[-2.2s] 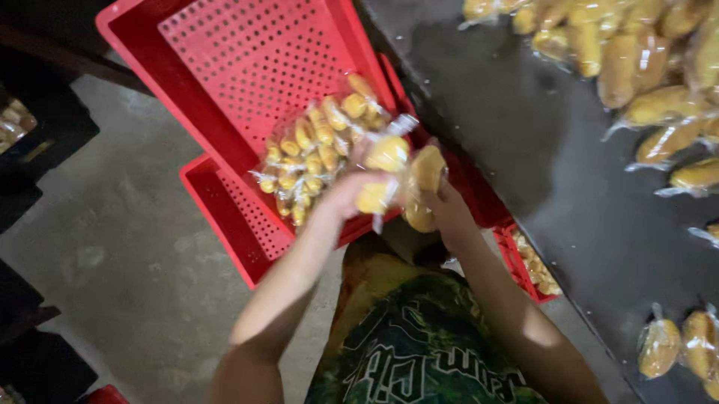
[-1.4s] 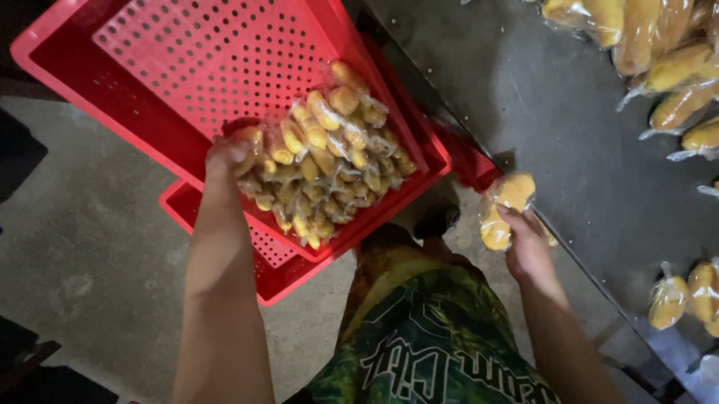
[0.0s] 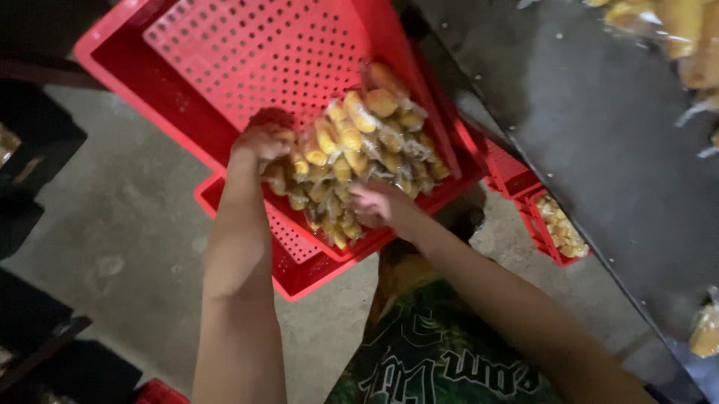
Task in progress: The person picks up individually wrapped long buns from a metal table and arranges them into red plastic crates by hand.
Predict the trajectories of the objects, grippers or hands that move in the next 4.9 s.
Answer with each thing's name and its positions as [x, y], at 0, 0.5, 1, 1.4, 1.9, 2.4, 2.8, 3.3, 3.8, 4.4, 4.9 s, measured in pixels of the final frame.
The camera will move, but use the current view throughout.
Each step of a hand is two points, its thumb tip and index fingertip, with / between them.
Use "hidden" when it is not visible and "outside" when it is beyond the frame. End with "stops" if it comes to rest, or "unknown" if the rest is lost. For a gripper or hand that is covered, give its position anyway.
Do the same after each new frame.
bunch of wrapped buns: [275, 166] [293, 146] [304, 149] [347, 128] stops
left hand: [285, 134]/[275, 122] [297, 136]/[287, 128] [309, 127]/[293, 116] [329, 76]/[304, 63] outside outside outside outside outside outside outside
right hand: [365, 187]/[356, 190] [567, 223]/[559, 217] [588, 233]/[581, 222] [640, 212]/[630, 202] outside outside outside outside outside outside outside

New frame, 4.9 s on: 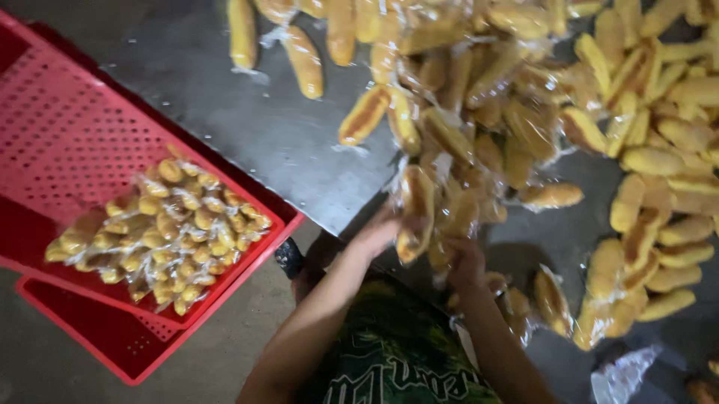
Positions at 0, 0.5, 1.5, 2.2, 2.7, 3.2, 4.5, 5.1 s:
bunch of wrapped buns: [413, 211] [285, 252] [103, 243] [123, 248] [102, 244] [108, 219] hidden hidden
bunch of wrapped buns: [458, 224] [312, 239] [75, 233] [94, 236] [49, 219] [49, 219] hidden hidden
wrapped long bun: [303, 62] [303, 62] [303, 62] [303, 62] [303, 62] [287, 185] [202, 183] hidden
wrapped browned bun: [364, 114] [364, 114] [364, 114] [364, 114] [364, 114] [364, 114] [190, 229] hidden
left hand: [424, 221]/[420, 190] [300, 258]/[288, 221] [103, 224]/[92, 207] [137, 239]/[134, 227] [117, 257]/[96, 244] [252, 239]/[244, 222] [177, 187]/[171, 172] [177, 177]/[177, 164]
right hand: [452, 241]/[444, 231] [338, 242]/[336, 220] [129, 211]/[139, 201] [136, 235]/[142, 220] [280, 137]/[291, 114] [316, 197]/[309, 194] [238, 241]/[221, 239] [309, 287]/[302, 282]

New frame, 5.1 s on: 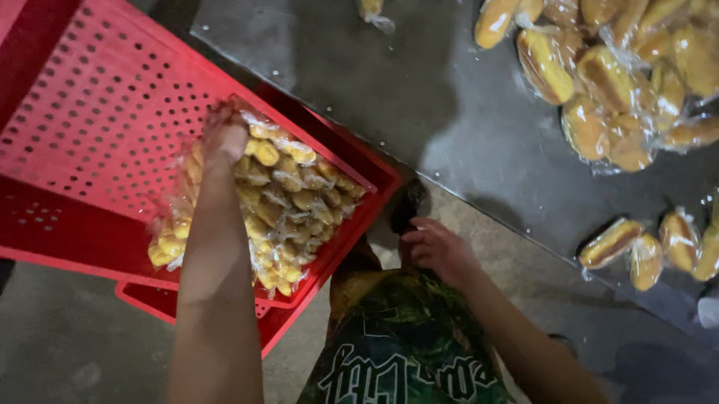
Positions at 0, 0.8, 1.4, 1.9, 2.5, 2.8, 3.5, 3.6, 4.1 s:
wrapped browned bun: [610, 244] [618, 214] [669, 172] stops
bunch of wrapped buns: hidden hidden hidden hidden [580, 47] [500, 100] [571, 93] [567, 94] [542, 126]
bunch of wrapped buns: hidden hidden hidden hidden [643, 118] [644, 107] [642, 133] [637, 130] [564, 118]
left hand: [236, 116]/[230, 102] [356, 168]/[353, 148] [597, 59]/[610, 29] outside [613, 82]/[601, 35] [541, 96]/[528, 94] [598, 116]/[571, 75] [595, 116]/[567, 74] [584, 121]/[561, 110]
right hand: [429, 225]/[412, 221] [568, 229]/[614, 223] [676, 60]/outside [641, 11]/outside [711, 138]/[693, 131] [653, 127]/[674, 102] [658, 136]/[656, 112] [657, 136]/[637, 127] [584, 122]/[567, 107]

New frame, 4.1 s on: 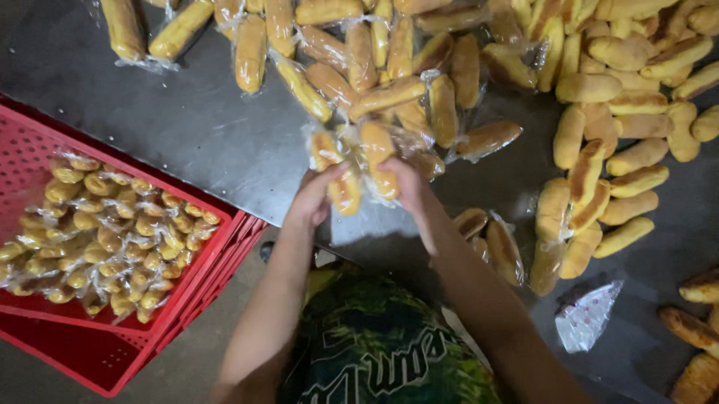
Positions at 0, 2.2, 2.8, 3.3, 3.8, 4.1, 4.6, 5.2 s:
wrapped browned bun: [467, 223] [467, 223] [467, 223] [467, 223] [465, 203] [484, 173] stops
bunch of wrapped buns: [335, 171] hidden outside hidden hidden hidden hidden hidden
bunch of wrapped buns: [380, 159] hidden [41, 260] hidden hidden hidden hidden hidden
bunch of wrapped yellow buns: [303, 90] [303, 90] [303, 90] [303, 90] [303, 90] [303, 90] [303, 90] [346, 49]
right hand: [384, 164]/[376, 150] [26, 272]/[61, 261] [224, 366]/[226, 334] [401, 288]/[431, 271] [453, 218]/[484, 201] [455, 124]/[482, 95] outside [396, 67]/[406, 57]

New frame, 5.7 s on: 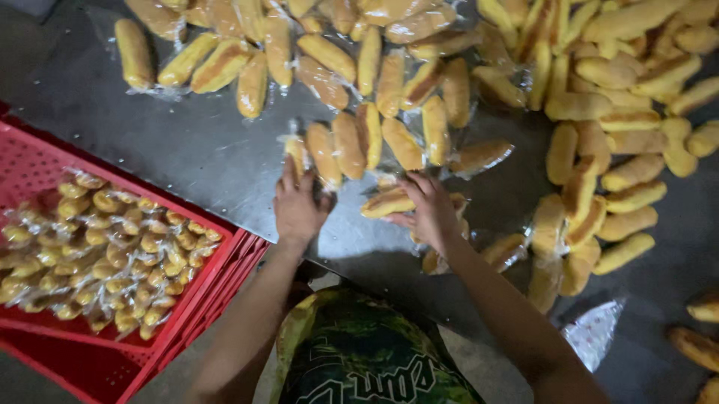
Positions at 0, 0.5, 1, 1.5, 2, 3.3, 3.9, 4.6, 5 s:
bunch of wrapped yellow buns: [295, 157] [272, 190] [334, 150] [334, 168] hidden [187, 291] outside outside outside
bunch of wrapped buns: [402, 144] [402, 144] [374, 155] [384, 189] [195, 128] [241, 266] outside outside outside
left hand: [329, 199]/[312, 170] [280, 193]/[248, 174] [349, 161]/[313, 150] [350, 186]/[312, 163] [347, 192]/[313, 167] [205, 289]/[200, 254] outside outside/[30, 331] outside
right hand: [389, 217]/[400, 181] [450, 232]/[450, 216] [371, 176]/[394, 141] [375, 193]/[393, 165] [182, 152]/[208, 75] [250, 272]/[256, 234] outside [4, 320]/[15, 282] [52, 264]/[69, 248]

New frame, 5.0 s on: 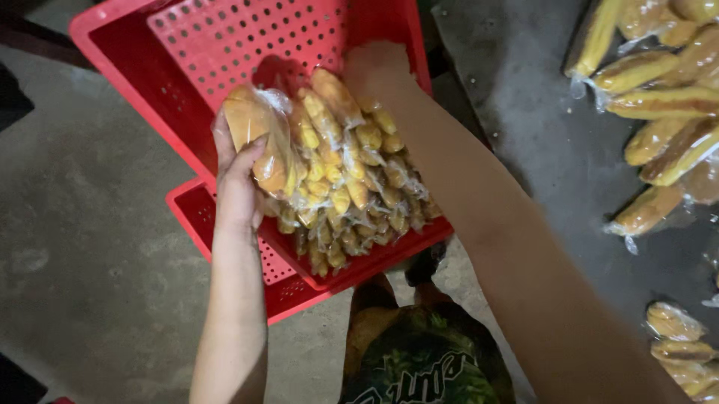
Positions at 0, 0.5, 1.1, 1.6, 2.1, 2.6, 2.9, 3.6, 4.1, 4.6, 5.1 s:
bunch of wrapped yellow buns: [261, 140] [273, 137] [342, 57] [373, 63] hidden hidden hidden hidden hidden hidden hidden
wrapped long bun: [648, 210] [648, 210] [648, 210] [648, 210] [648, 210] [648, 210] [651, 237] [658, 251] [658, 251] [658, 251] hidden
pair of wrapped buns: hidden hidden hidden outside outside outside outside outside [657, 242] [622, 283] [658, 313]
bunch of wrapped buns: hidden hidden hidden hidden hidden outside outside outside outside outside [674, 282]
left hand: [261, 146]/[231, 102] [264, 141]/[248, 99] [354, 10]/[355, 22] [386, 41]/[365, 30] [710, 170]/[713, 137] [712, 146]/[708, 103] [714, 208]/[710, 179] outside [647, 243]/[640, 224] [635, 276]/[606, 252] [680, 323]/[636, 267]
right hand: [346, 79]/[356, 69] [311, 88]/[318, 66] [445, 277]/[447, 261] [526, 350]/[532, 332] [697, 346]/outside outside outside outside outside outside [682, 290]/[657, 270]

